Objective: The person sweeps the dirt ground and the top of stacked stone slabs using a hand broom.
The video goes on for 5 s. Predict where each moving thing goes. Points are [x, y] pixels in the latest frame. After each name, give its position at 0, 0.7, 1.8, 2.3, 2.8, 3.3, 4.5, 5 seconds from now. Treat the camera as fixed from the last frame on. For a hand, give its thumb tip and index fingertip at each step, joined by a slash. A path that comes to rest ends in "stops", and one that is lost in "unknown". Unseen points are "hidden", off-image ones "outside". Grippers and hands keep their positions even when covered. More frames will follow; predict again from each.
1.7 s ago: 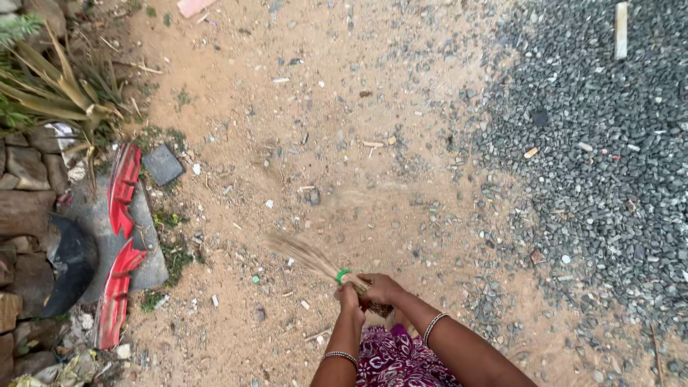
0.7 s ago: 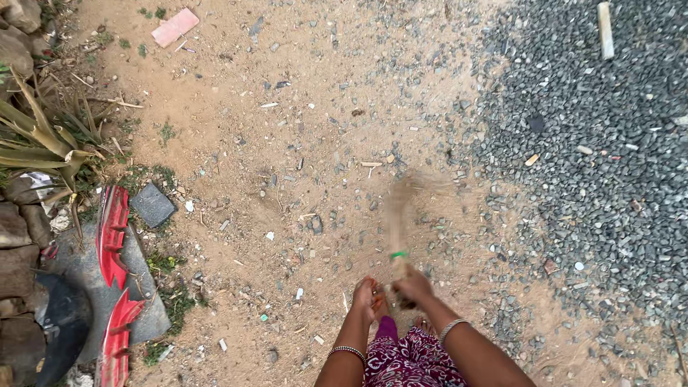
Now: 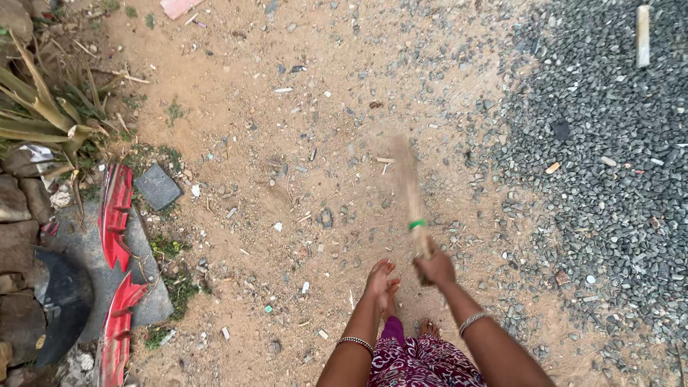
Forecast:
straw hand broom with green band: [414, 211] [316, 273] [334, 230] [372, 189] [355, 180] [305, 207] [318, 175] [334, 165]
left hand: [387, 265]/[384, 260] [344, 274]/[348, 278] [345, 252]/[346, 251] [364, 227]/[365, 225] [326, 227]/[327, 225] [324, 221]/[326, 218] [323, 207]/[325, 206] [321, 206]/[325, 206]
right hand: [415, 261]/[430, 239] [362, 299]/[351, 274] [350, 269]/[358, 245] [388, 229]/[395, 202] [354, 218]/[359, 214] [337, 235]/[337, 216] [339, 212]/[345, 194] [335, 201]/[344, 193]

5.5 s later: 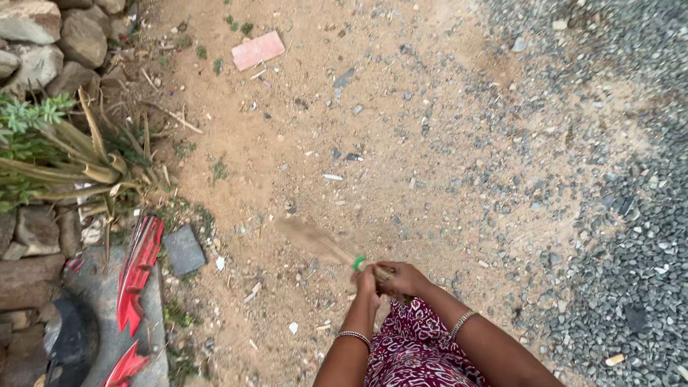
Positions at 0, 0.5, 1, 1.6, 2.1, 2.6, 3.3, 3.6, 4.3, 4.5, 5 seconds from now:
straw hand broom with green band: [344, 254] [471, 231] [313, 271] [417, 229] [359, 247] [360, 242] [328, 265] [324, 252] [419, 219] [351, 237] [404, 224]
left hand: [370, 266]/[374, 267] [393, 281]/[393, 278] [326, 279]/[342, 279] [395, 265]/[401, 265] [343, 277]/[344, 274] [365, 276]/[359, 270] [334, 285]/[336, 284] [338, 274]/[348, 273] [361, 267]/[365, 262] [353, 265]/[355, 262] [382, 270]/[386, 267]
right hand: [383, 293]/[376, 267] [457, 260]/[474, 251] [340, 301]/[340, 279] [417, 280]/[432, 252] [365, 296]/[374, 271] [374, 290]/[386, 262] [342, 307]/[352, 278] [349, 299]/[355, 266] [410, 254]/[422, 252] [363, 274]/[374, 257] [415, 273]/[426, 245]

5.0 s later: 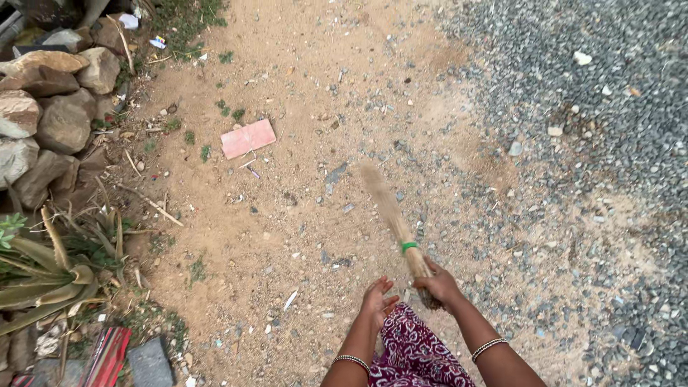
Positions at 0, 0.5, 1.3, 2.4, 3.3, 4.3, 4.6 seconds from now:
straw hand broom with green band: [402, 234] [349, 244] [428, 220] [364, 214] [362, 208] [293, 204] [355, 180]
left hand: [381, 281]/[384, 278] [355, 275]/[354, 273] [367, 272]/[371, 270] [329, 255]/[333, 255] [328, 251]/[334, 249] [296, 227]/[301, 228] [296, 226]/[302, 225]
right hand: [414, 285]/[425, 256] [369, 282]/[376, 256] [414, 255]/[433, 241] [356, 254]/[375, 237] [350, 248]/[374, 234] [308, 238]/[317, 216] [342, 213]/[364, 203]

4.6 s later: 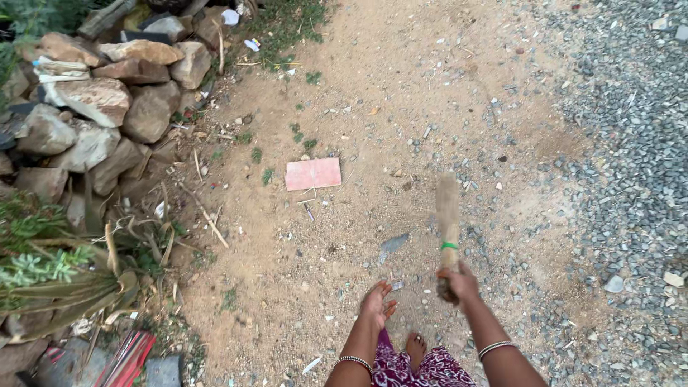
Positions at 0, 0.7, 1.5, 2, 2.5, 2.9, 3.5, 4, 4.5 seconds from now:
straw hand broom with green band: [449, 235] [326, 286] [380, 226] [276, 285] [373, 233] [359, 254] [327, 238] [390, 229] [327, 214]
left hand: [383, 281]/[385, 278] [338, 295]/[338, 294] [345, 268]/[345, 266] [298, 286]/[299, 286] [338, 276]/[344, 277] [368, 282]/[378, 286] [335, 276]/[348, 278] [344, 271]/[348, 266] [335, 259]/[340, 258]
right hand: [439, 273]/[458, 260] [346, 327]/[353, 295] [379, 266]/[393, 247] [314, 317]/[304, 286] [373, 272]/[386, 258] [380, 279]/[384, 271] [340, 281]/[349, 260] [399, 254]/[402, 252] [343, 255]/[355, 236]

